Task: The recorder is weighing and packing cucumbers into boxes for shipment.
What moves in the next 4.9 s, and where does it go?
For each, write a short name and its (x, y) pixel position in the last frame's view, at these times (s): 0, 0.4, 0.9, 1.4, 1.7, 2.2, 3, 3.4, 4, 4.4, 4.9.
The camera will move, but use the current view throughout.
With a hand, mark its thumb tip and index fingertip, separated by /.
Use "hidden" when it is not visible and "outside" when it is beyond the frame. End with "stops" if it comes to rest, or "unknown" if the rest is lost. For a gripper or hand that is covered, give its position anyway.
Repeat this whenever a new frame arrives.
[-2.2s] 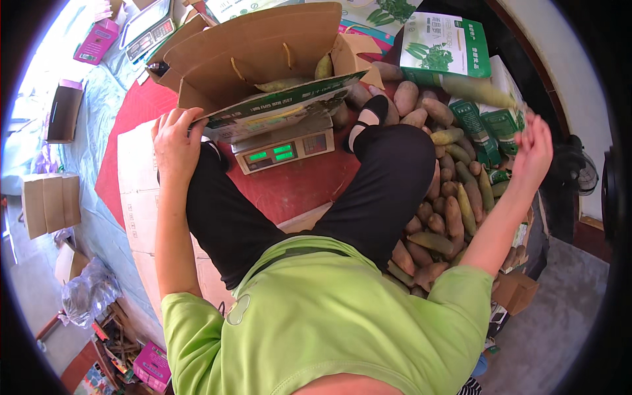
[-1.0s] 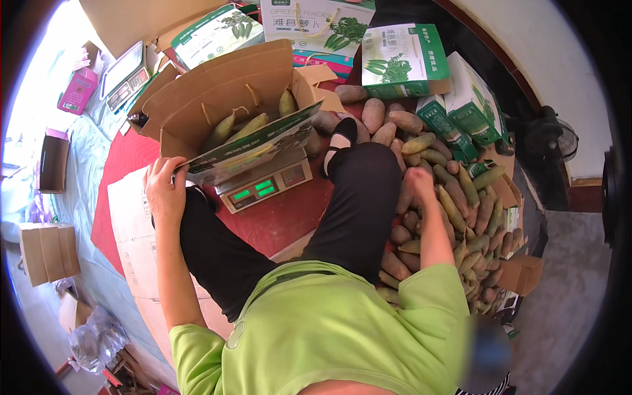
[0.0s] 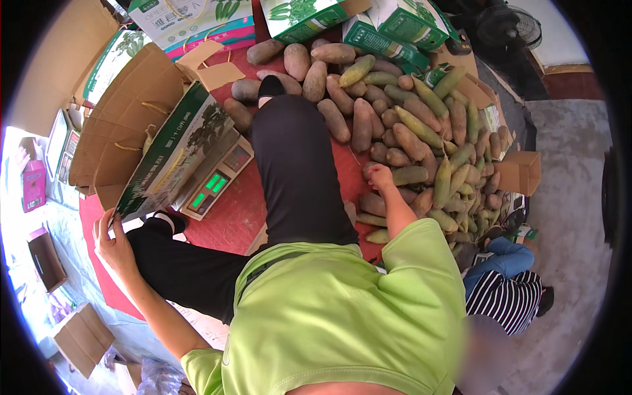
green and white cardboard gift box: (153, 138) (150, 146) (145, 147) (137, 148) (131, 153) (128, 157) (129, 151) (129, 156) (142, 151) (150, 144) (153, 142)
long dull green vegetable: (408, 176) (396, 176) (393, 180) (377, 163) (354, 79) (185, 42) (171, 135) stops
left hand: (114, 216)/(112, 210) (112, 220)/(109, 214) (115, 217)/(112, 211) (120, 217)/(114, 212) (121, 219)/(116, 215) (121, 219)/(116, 215) (119, 216)/(110, 208) (111, 219)/(106, 213) (104, 229)/(101, 220) (103, 227)/(101, 216) (103, 224)/(103, 215)
right hand: (368, 172)/(366, 171) (417, 167)/(424, 163) (408, 173)/(421, 168) (381, 158)/(392, 143) (372, 84)/(387, 66) (184, 23)/outside (347, 129)/(346, 127) (337, 156)/(336, 155) (327, 157)/(327, 155) (359, 156)/(364, 150) (407, 152)/(422, 136)

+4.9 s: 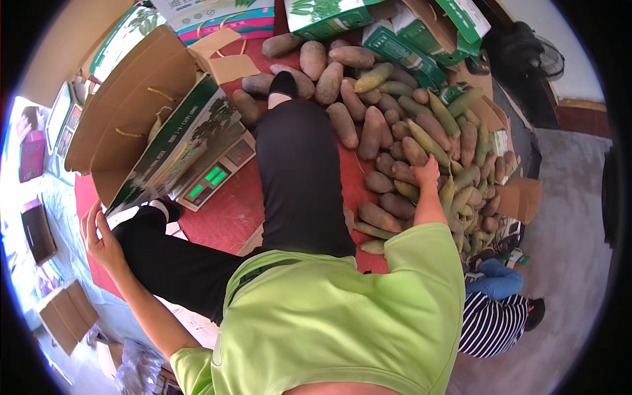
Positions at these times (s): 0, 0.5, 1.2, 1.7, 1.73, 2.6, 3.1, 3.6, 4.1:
green and white cardboard gift box: (156, 128) (147, 128) (128, 146) (128, 152) (127, 153) (130, 155) (123, 148) (115, 145) (99, 160)
thick brown vegetable: (415, 152) (408, 154) (360, 102) (147, 77) (145, 87) (172, 127) stops
left hand: (97, 211)/(97, 201) (101, 210)/(100, 201) (107, 210)/(108, 209) (105, 207)/(107, 204) (105, 207)/(107, 205) (106, 206)/(103, 200) (119, 203)/(109, 197) (128, 198)/(123, 193) (122, 205)/(119, 207)
right hand: (414, 168)/(431, 154) (414, 169)/(425, 157) (370, 121)/(379, 109) (163, 79)/(166, 47) (167, 78)/(168, 45) (279, 60)/(279, 54) (200, 33)/(203, 9) (166, 46)/(165, 35) (145, 57)/(148, 51)

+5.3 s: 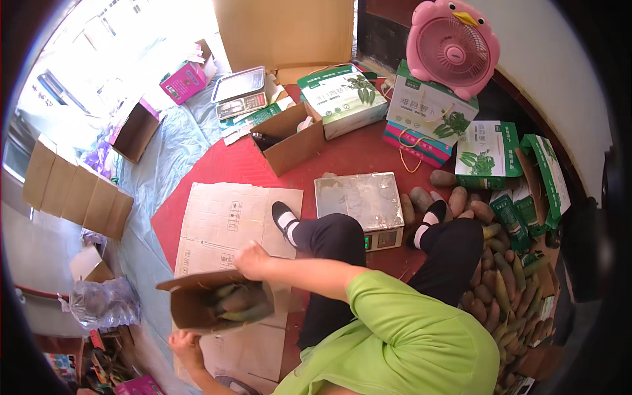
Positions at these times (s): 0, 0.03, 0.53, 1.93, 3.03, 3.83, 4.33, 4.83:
green and white cardboard gift box: (222, 299) (226, 306) stops
green and white cardboard gift box: (543, 181) (543, 181) (543, 181) (543, 181) (557, 174) (526, 157) (378, 153) (382, 190)
left hand: (197, 338)/(197, 338) (202, 343)/(202, 343) (193, 339)/(194, 336) (323, 212)/(321, 211) (319, 214)/(318, 212) (352, 220)/(351, 216) (354, 228)/(357, 202) (337, 212)/(335, 195)
right hand: (237, 271)/(238, 265) (239, 280)/(241, 274) (263, 240)/(264, 235) (534, 209)/(541, 214) (569, 189)/(569, 189) (583, 138)/(584, 136) (443, 140)/(445, 138) (436, 183)/(437, 181)

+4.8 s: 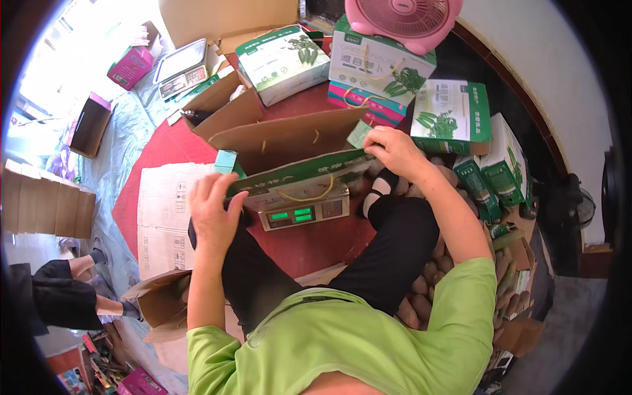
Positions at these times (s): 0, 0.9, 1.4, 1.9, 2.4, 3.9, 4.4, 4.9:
green and white cardboard gift box: (291, 163) (307, 155) (308, 156) (313, 152) (308, 160) (299, 155) (307, 154) (306, 147)
slender green vegetable: hidden (463, 313) (463, 313) (465, 309) (440, 335) hidden hidden hidden
left hand: (241, 194)/(233, 175) (241, 187)/(246, 178) (239, 189)/(244, 178) (236, 192)/(246, 178) (243, 196)/(251, 181) (238, 190)/(248, 179) (231, 192)/(246, 176) (227, 192)/(242, 176)
right hand: (369, 150)/(371, 147) (403, 268)/(402, 267) (404, 292)/(403, 290) (458, 317)/(472, 320) (452, 308)/(453, 313) (340, 142)/(339, 119) (414, 208)/(416, 202) (378, 255)/(383, 252)

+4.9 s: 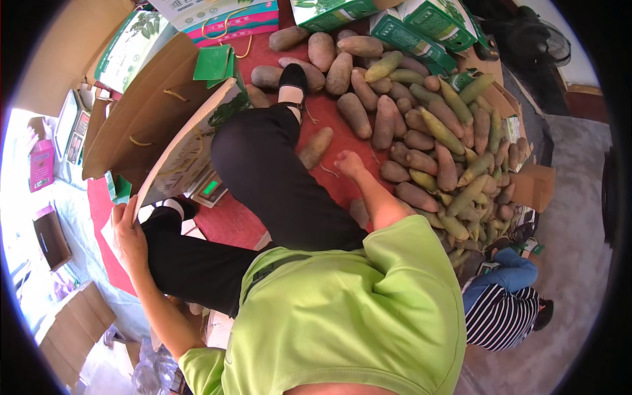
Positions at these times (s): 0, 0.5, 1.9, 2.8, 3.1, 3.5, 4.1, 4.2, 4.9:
green and white cardboard gift box: (163, 123) (164, 123) (154, 138) (155, 130) (157, 133) (162, 129) stops
long yellow-green vegetable: (441, 130) (441, 130) (441, 130) (441, 130) (441, 130) (441, 130) (441, 130) (441, 130) (445, 115)
short tan vegetable: (315, 148) (323, 145) (340, 121) (154, 151) (182, 122) hidden hidden hidden hidden
right hand: (335, 164)/(339, 158) (325, 139)/(341, 128) (342, 127)/(341, 113) (149, 139)/(145, 134) (167, 90)/(165, 80) (364, 98)/(367, 93) (424, 122)/(427, 102) (423, 125)/(425, 106) (431, 130)/(432, 116)

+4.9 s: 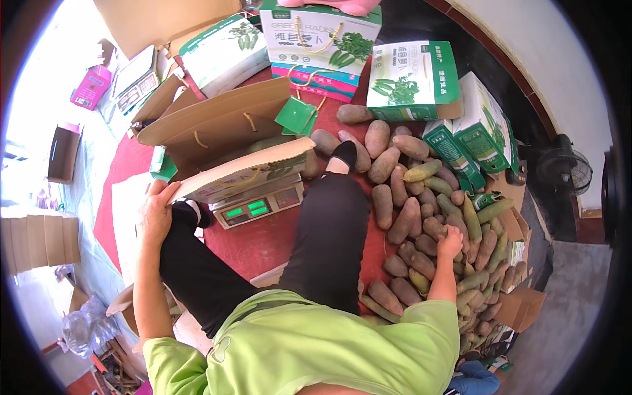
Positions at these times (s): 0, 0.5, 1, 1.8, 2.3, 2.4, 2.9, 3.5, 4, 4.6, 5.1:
green and white cardboard gift box: (232, 143) (225, 149) (222, 151) (227, 148) (232, 144) (231, 144) (233, 145) (234, 143) (229, 144) (225, 151) (222, 153)
long yellow-green vegetable: (458, 229) (446, 220) (294, 111) hidden hidden hidden hidden hidden hidden hidden hidden
plump brown vegetable: hidden hidden hidden (437, 244) (437, 244) (437, 244) (437, 244) (437, 244) (437, 244) (407, 172) (255, 129)
right hand: (442, 239)/(447, 227) (461, 214)/(469, 207) (366, 100)/(376, 68) (282, 113)/(285, 102) (372, 246)/(373, 243) (368, 262)/(370, 260) (395, 273)/(399, 268) (414, 264)/(414, 255) (418, 268)/(422, 253) (415, 187)/(438, 162) (277, 127)/(291, 83)

